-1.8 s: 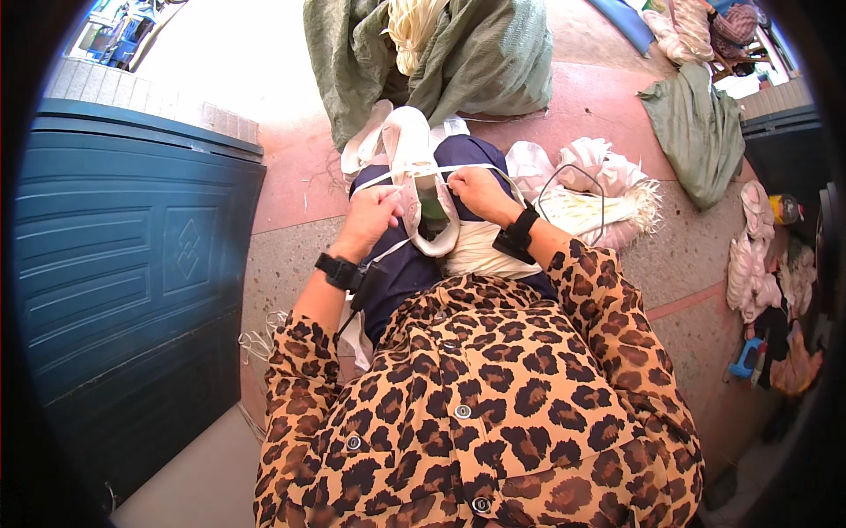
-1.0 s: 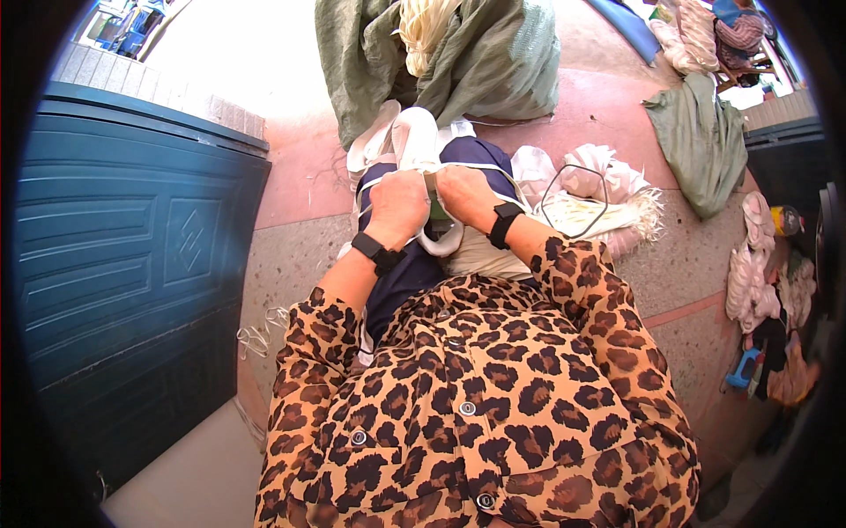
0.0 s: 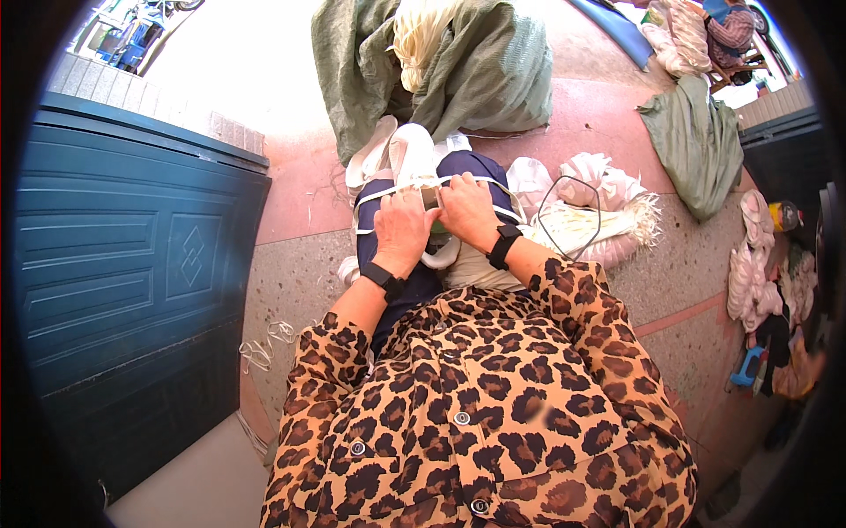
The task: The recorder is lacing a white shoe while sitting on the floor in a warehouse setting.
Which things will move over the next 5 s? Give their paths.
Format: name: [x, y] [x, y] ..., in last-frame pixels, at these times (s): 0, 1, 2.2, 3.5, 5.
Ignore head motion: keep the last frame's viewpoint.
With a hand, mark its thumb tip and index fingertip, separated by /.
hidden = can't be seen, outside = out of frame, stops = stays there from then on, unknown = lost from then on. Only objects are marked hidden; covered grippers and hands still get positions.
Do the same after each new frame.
white sneaker: [423, 185] [426, 202] [431, 203] [435, 193] [430, 190]
flat white shoelace: [426, 183] [434, 185] [452, 187] [422, 198] [450, 195]
left hand: [425, 207]/[412, 206] [430, 180]/[421, 177] [438, 175]/[440, 172] [377, 193]/[382, 186] [433, 197]/[434, 209]
right hand: [444, 205]/[449, 199] [445, 208]/[445, 202] [777, 90]/[759, 74] [449, 201]/[457, 208] [749, 88]/[735, 79]

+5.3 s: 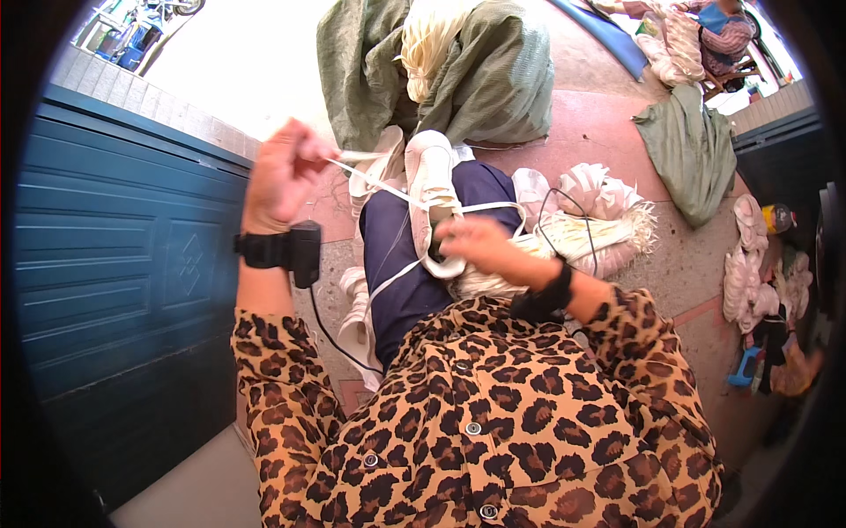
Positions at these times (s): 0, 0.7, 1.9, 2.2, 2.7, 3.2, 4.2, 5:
flat white shoelace: [423, 205] [429, 202] [436, 219] [436, 218] [438, 231] [438, 230] [435, 227] [440, 237]
left hand: [287, 126]/[300, 143] [362, 197]/[370, 197] [431, 232]/[428, 233] [434, 233]/[439, 241] [444, 239]/[443, 247] [440, 241]/[438, 244] [432, 254]/[422, 258] [449, 276]/[458, 263]
right hand: [455, 247]/[449, 241] [433, 225]/[440, 215] [461, 258]/[449, 252] [469, 257]/[471, 257] [452, 241]/[454, 238] [453, 240]/[457, 240] [478, 214]/[477, 210] [462, 237]/[462, 237]

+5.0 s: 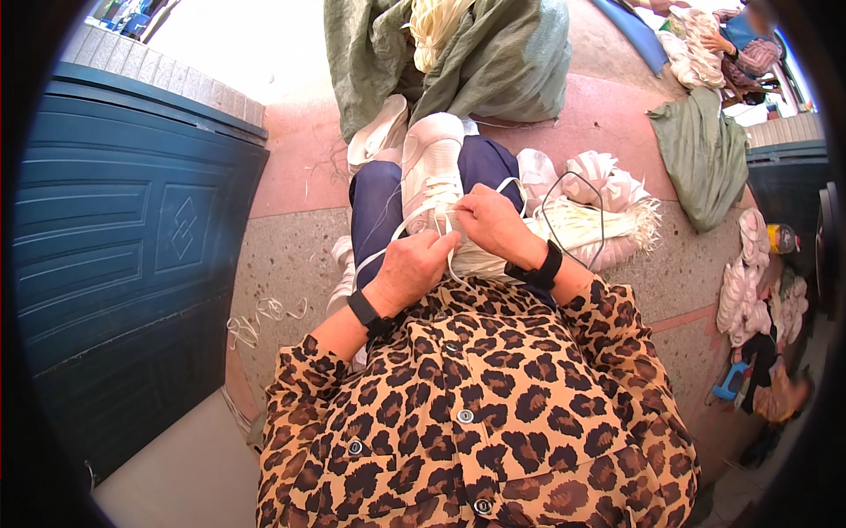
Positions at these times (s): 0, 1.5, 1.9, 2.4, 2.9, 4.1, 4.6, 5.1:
flat white shoelace: [438, 209] [430, 205] [432, 206] [431, 207] [429, 205] [434, 202] [431, 185] [437, 184]
left hand: [443, 250]/[454, 238] [414, 210]/[412, 203] [420, 214]/[419, 206] [426, 211]/[419, 212] [416, 209]/[416, 212] [390, 215]/[384, 197] [426, 202]/[413, 178] [429, 207]/[418, 180]
right hand: [461, 211]/[461, 212] [437, 210]/[433, 199] [434, 209]/[435, 200] [433, 209]/[430, 196] [433, 207]/[430, 192] [476, 210]/[484, 196] [456, 196]/[451, 189] [462, 189]/[461, 180]

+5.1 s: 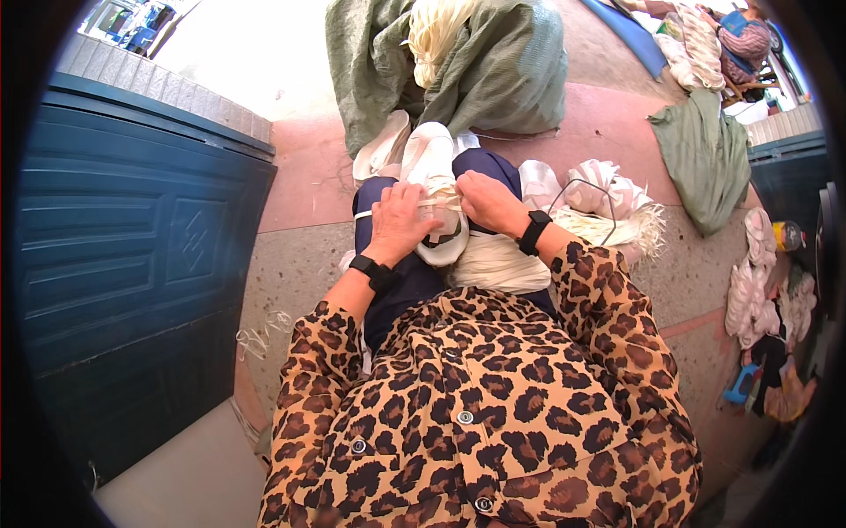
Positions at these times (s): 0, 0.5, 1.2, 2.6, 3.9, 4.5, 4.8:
left hand: [433, 219]/[422, 193] [444, 200]/[444, 198] [429, 208]/[433, 202] [408, 220]/[400, 219] [383, 233]/[385, 232] [343, 253]/[346, 240] [271, 186]/[292, 180]
right hand: [465, 201]/[464, 192] [466, 198]/[462, 193] [458, 186]/[450, 181] [454, 207]/[449, 194] [456, 219]/[466, 213] [487, 208]/[488, 200] [663, 169]/[649, 156]

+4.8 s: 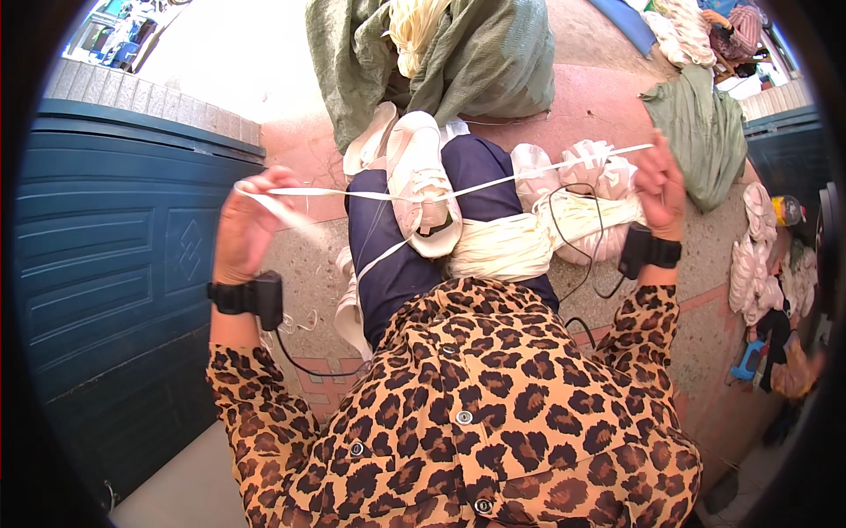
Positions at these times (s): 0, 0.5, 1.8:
left hand: [254, 190]/[275, 182] [328, 186]/[339, 189] [404, 207]/[400, 210]
right hand: [658, 147]/[644, 134] [516, 192]/[509, 192] [460, 202]/[462, 200]

